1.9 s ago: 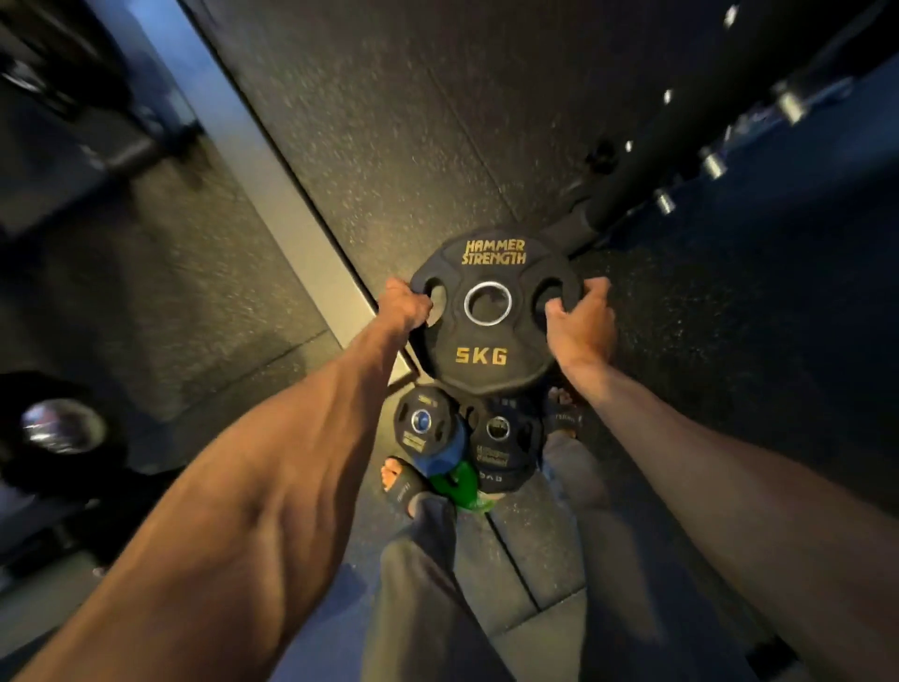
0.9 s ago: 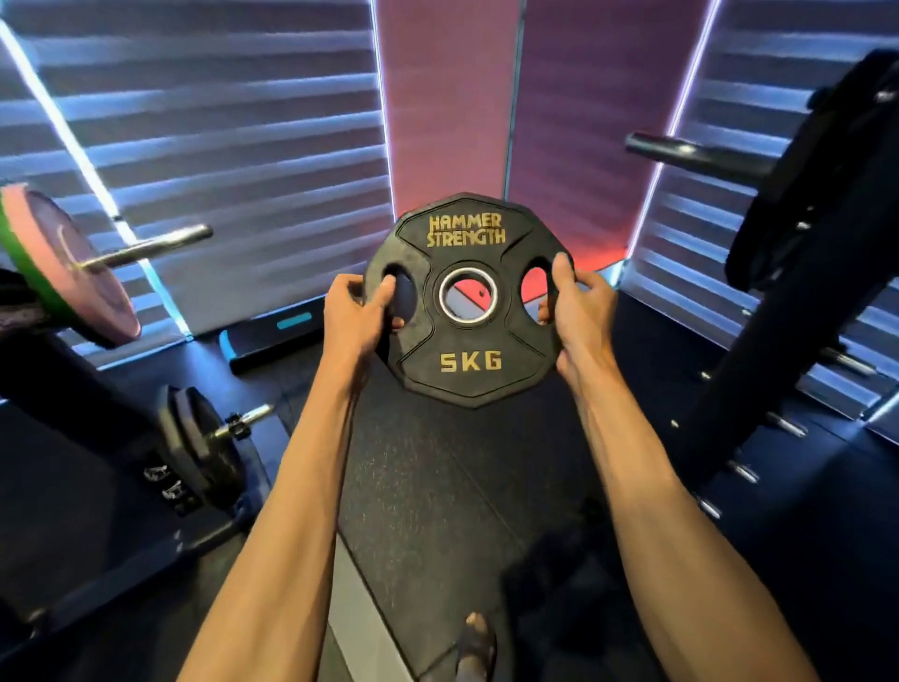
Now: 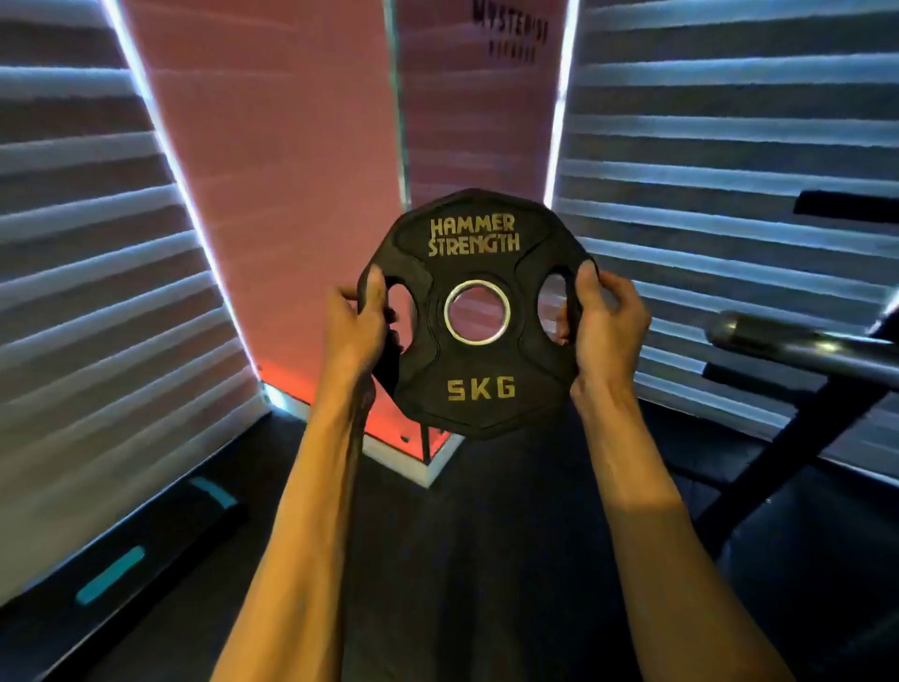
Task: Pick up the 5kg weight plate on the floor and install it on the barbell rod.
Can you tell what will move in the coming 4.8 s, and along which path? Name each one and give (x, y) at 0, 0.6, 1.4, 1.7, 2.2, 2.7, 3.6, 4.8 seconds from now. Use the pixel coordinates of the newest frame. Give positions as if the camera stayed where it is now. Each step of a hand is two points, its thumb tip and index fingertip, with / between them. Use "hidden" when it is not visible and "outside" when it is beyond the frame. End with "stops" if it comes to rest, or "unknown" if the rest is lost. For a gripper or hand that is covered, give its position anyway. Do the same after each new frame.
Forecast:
black 5kg weight plate: (476, 312) (547, 216) (749, 187) (786, 187) (799, 195) (810, 196) outside hidden
left hand: (376, 264)/(371, 293) (500, 190)/(501, 206) (736, 161)/(729, 172) (782, 159)/(776, 173) (795, 165)/(788, 176) (806, 176)/(802, 181) outside (531, 638)/(535, 641)
right hand: (586, 265)/(579, 267) (611, 193)/(610, 199) (813, 160)/(811, 165) (844, 165)/(835, 168) (858, 181)/(857, 183) (861, 181)/(869, 178) outside (514, 651)/(510, 655)

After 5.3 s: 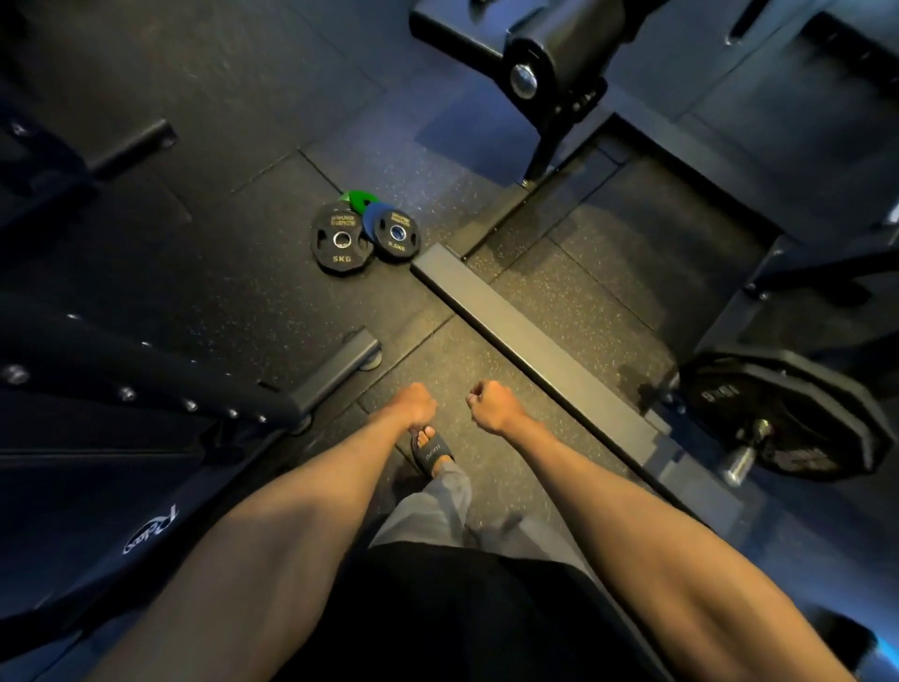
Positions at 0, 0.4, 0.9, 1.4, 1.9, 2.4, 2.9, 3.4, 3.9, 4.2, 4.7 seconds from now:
black 5kg weight plate: (341, 240) (341, 240) (341, 240) (341, 240) (345, 240) (341, 223) (316, 189) (299, 81) (268, 186) (261, 357) outside
left hand: (430, 401)/(424, 411) (384, 273)/(388, 288) (354, 185)/(360, 191) (331, 241)/(332, 246) (321, 240)/(305, 244) (319, 226)/(311, 234) (294, 199)/(289, 213) (275, 106)/(262, 119) (268, 232)/(250, 245) (282, 427)/(269, 440) outside
right hand: (472, 397)/(474, 406) (432, 263)/(436, 277) (379, 184)/(378, 188) (367, 246)/(365, 249) (364, 247)/(372, 256) (366, 229)/(367, 234) (344, 182)/(348, 185) (339, 71)/(338, 69) (272, 125)/(298, 141) (246, 286)/(270, 286) outside

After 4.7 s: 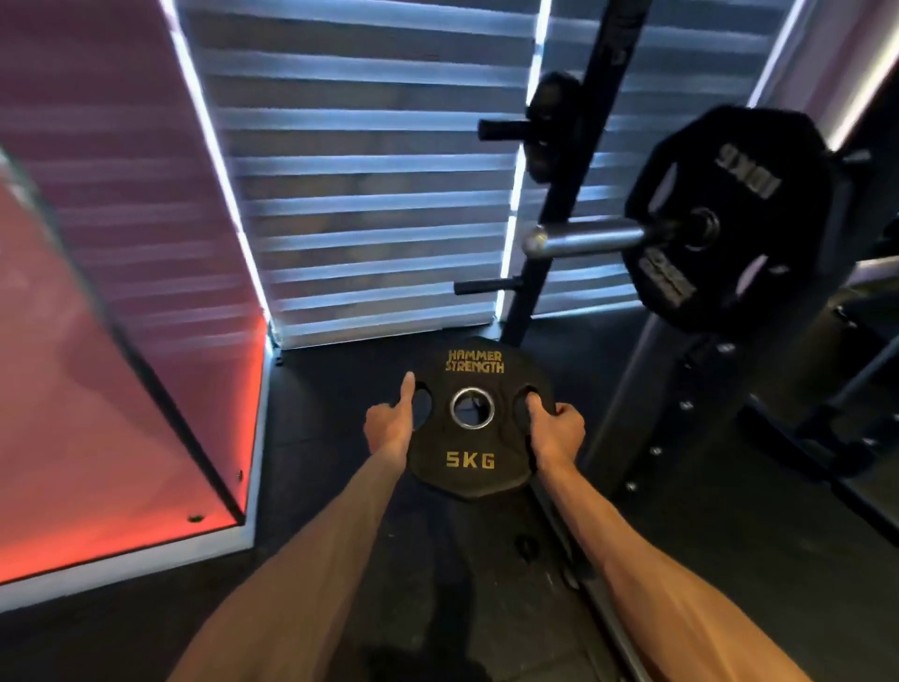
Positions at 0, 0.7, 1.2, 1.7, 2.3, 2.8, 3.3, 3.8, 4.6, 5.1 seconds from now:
black 5kg weight plate: (472, 411) (420, 170) (452, 139) (476, 133) (508, 145) (536, 150) (551, 148) (553, 144) hidden hidden
left hand: (409, 373)/(415, 411) (358, 141)/(373, 175) (398, 103)/(410, 138) (431, 97)/(433, 123) (469, 103)/(471, 122) (495, 93)/(498, 111) (509, 93)/(516, 111) (485, 252)/(490, 260) (414, 545)/(404, 534) (532, 646)/(523, 644)
right hand: (529, 394)/(530, 410) (472, 144)/(478, 154) (484, 110)/(495, 117) (491, 109)/(498, 116) (516, 120)/(520, 125) (539, 150)/(540, 149) (544, 147)/(555, 153) (468, 273)/(467, 276) (384, 556)/(384, 532) outside

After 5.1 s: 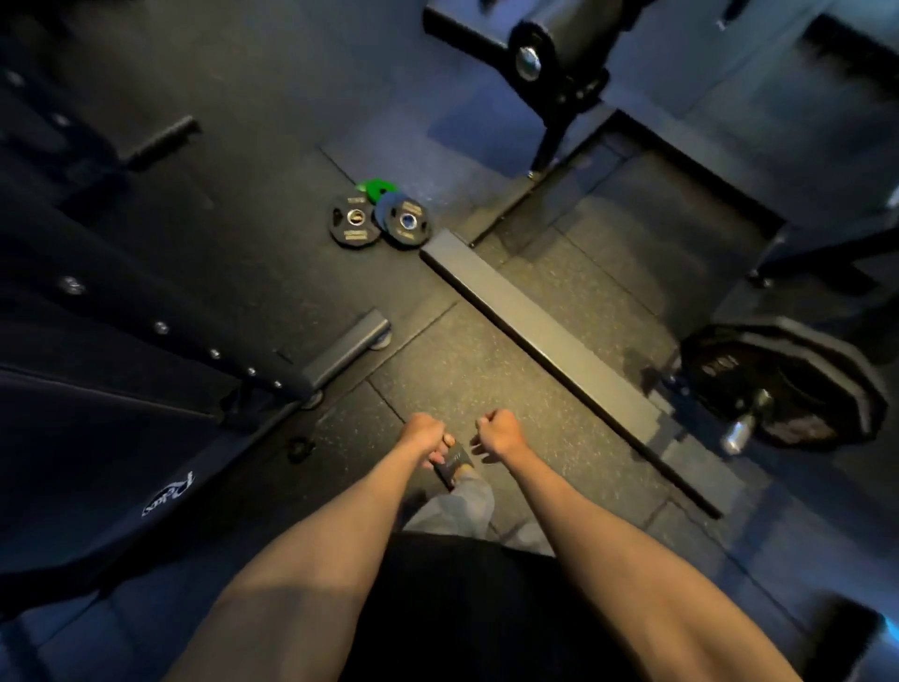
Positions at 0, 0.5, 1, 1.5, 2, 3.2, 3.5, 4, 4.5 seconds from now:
black 5kg weight plate: (355, 219) (355, 219) (355, 219) (355, 219) (355, 219) (354, 209) (332, 193) (306, 65) (390, 47)
left hand: (438, 432)/(444, 441) (407, 265)/(411, 275) (372, 170)/(376, 176) (319, 152)/(323, 159) (333, 186)/(336, 190) (337, 194)/(335, 193) (319, 173)/(318, 172) (291, 64)/(296, 63) (379, 30)/(384, 17)
right hand: (482, 425)/(477, 433) (439, 247)/(437, 260) (398, 158)/(397, 161) (348, 158)/(345, 153) (355, 207)/(355, 211) (367, 218)/(364, 230) (346, 210)/(331, 212) (319, 73)/(319, 77) (397, 70)/(401, 99)

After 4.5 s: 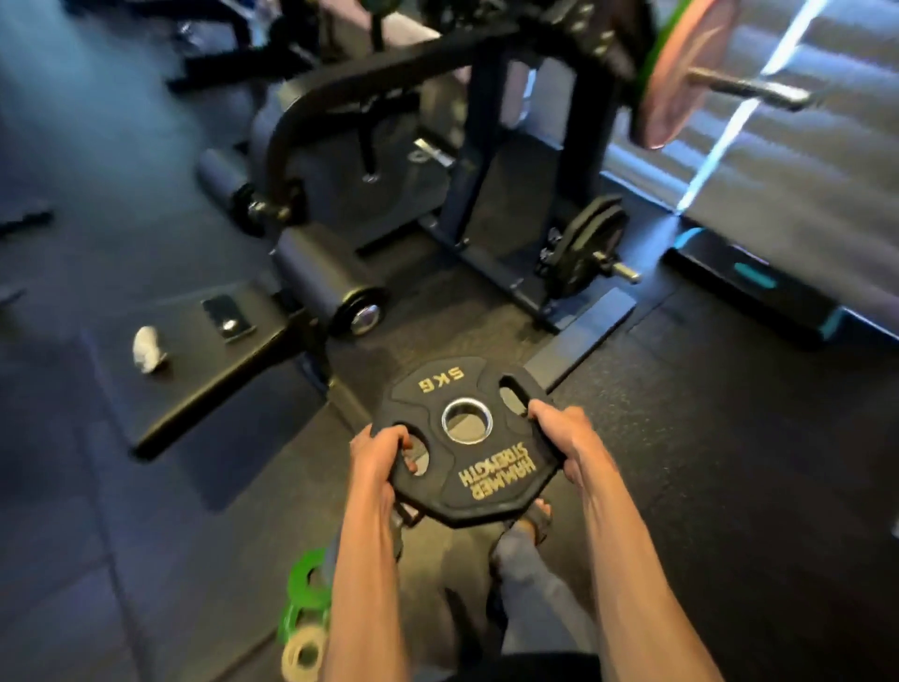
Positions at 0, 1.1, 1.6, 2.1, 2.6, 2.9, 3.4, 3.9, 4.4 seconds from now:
black 5kg weight plate: (466, 426) outside outside outside hidden hidden hidden hidden hidden
left hand: (405, 449)/(402, 435) outside outside outside unknown
right hand: (525, 411)/(530, 421) outside outside outside unknown

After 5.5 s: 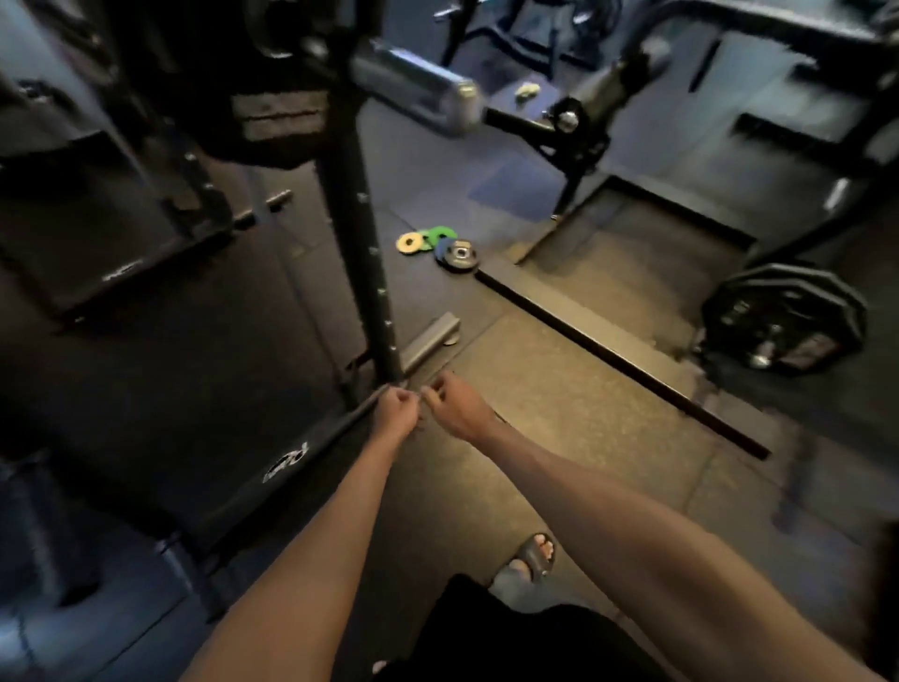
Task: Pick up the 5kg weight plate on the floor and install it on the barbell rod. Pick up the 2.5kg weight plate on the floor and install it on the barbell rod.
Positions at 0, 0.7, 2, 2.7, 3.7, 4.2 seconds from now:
black 2.5kg weight plate: (461, 255) (461, 255) (461, 255) (456, 253) (466, 206) (494, 229)
left hand: (417, 394)/(420, 402) (565, 345)/(567, 350) (478, 203)/(481, 208) (443, 254)/(438, 259) (456, 205)/(454, 211) (502, 240)/(498, 253)
right hand: (423, 390)/(430, 395) (611, 348)/(612, 355) (511, 203)/(513, 211) (469, 250)/(476, 249) (482, 195)/(484, 200) (494, 199)/(488, 199)

